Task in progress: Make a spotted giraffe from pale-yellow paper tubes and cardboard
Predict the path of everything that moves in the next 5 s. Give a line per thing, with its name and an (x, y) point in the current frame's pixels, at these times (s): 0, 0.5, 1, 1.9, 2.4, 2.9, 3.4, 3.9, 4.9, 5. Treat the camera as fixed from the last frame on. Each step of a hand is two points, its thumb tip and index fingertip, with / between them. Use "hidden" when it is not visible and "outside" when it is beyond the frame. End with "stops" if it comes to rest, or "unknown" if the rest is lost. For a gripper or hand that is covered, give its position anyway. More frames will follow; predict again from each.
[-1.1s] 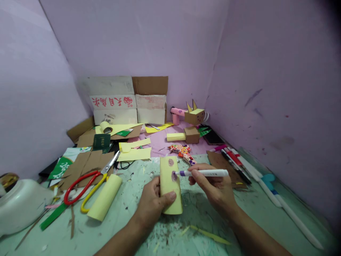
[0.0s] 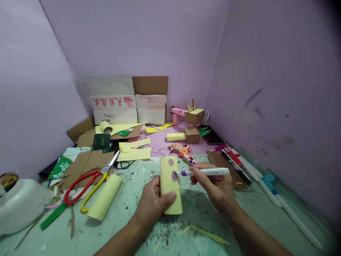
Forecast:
pale-yellow paper tube with purple spots: (171, 185) (171, 185) (171, 185) (171, 185) (172, 185) (178, 189) (184, 206) (167, 188) (171, 184) (173, 184)
white marker with purple tip: (203, 172) (202, 174) (202, 176) (202, 174) (204, 170) (194, 163) (195, 167) (218, 160) (195, 174) (195, 174)
left hand: (179, 193)/(174, 179) (179, 193)/(174, 179) (180, 192)/(174, 179) (179, 192)/(174, 179) (180, 194)/(174, 179) (181, 203)/(176, 191) (189, 212)/(191, 200) (173, 186)/(171, 176) (168, 177)/(173, 172) (168, 177)/(174, 174)
right hand: (194, 170)/(190, 173) (193, 172)/(190, 178) (192, 173)/(189, 178) (193, 171)/(190, 176) (194, 168)/(190, 159) (181, 167)/(184, 158) (184, 169)/(184, 161) (216, 156)/(204, 151) (181, 175)/(184, 163) (181, 176)/(184, 163)

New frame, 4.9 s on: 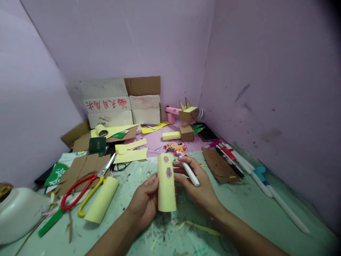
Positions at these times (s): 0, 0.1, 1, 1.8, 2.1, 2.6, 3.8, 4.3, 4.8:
pale-yellow paper tube with purple spots: (166, 183) (168, 182) (163, 178) stops
white marker with purple tip: (189, 171) (189, 171) (197, 179) (193, 182) (191, 179) (192, 179) (193, 180) (191, 182) (193, 177)
right hand: (175, 173)/(178, 161) (175, 174)/(178, 162) (186, 176)/(182, 182) (182, 179)/(179, 186) (182, 178)/(178, 181) (182, 178)/(180, 184) (183, 179)/(180, 183) (181, 182)/(178, 186) (184, 176)/(182, 182)

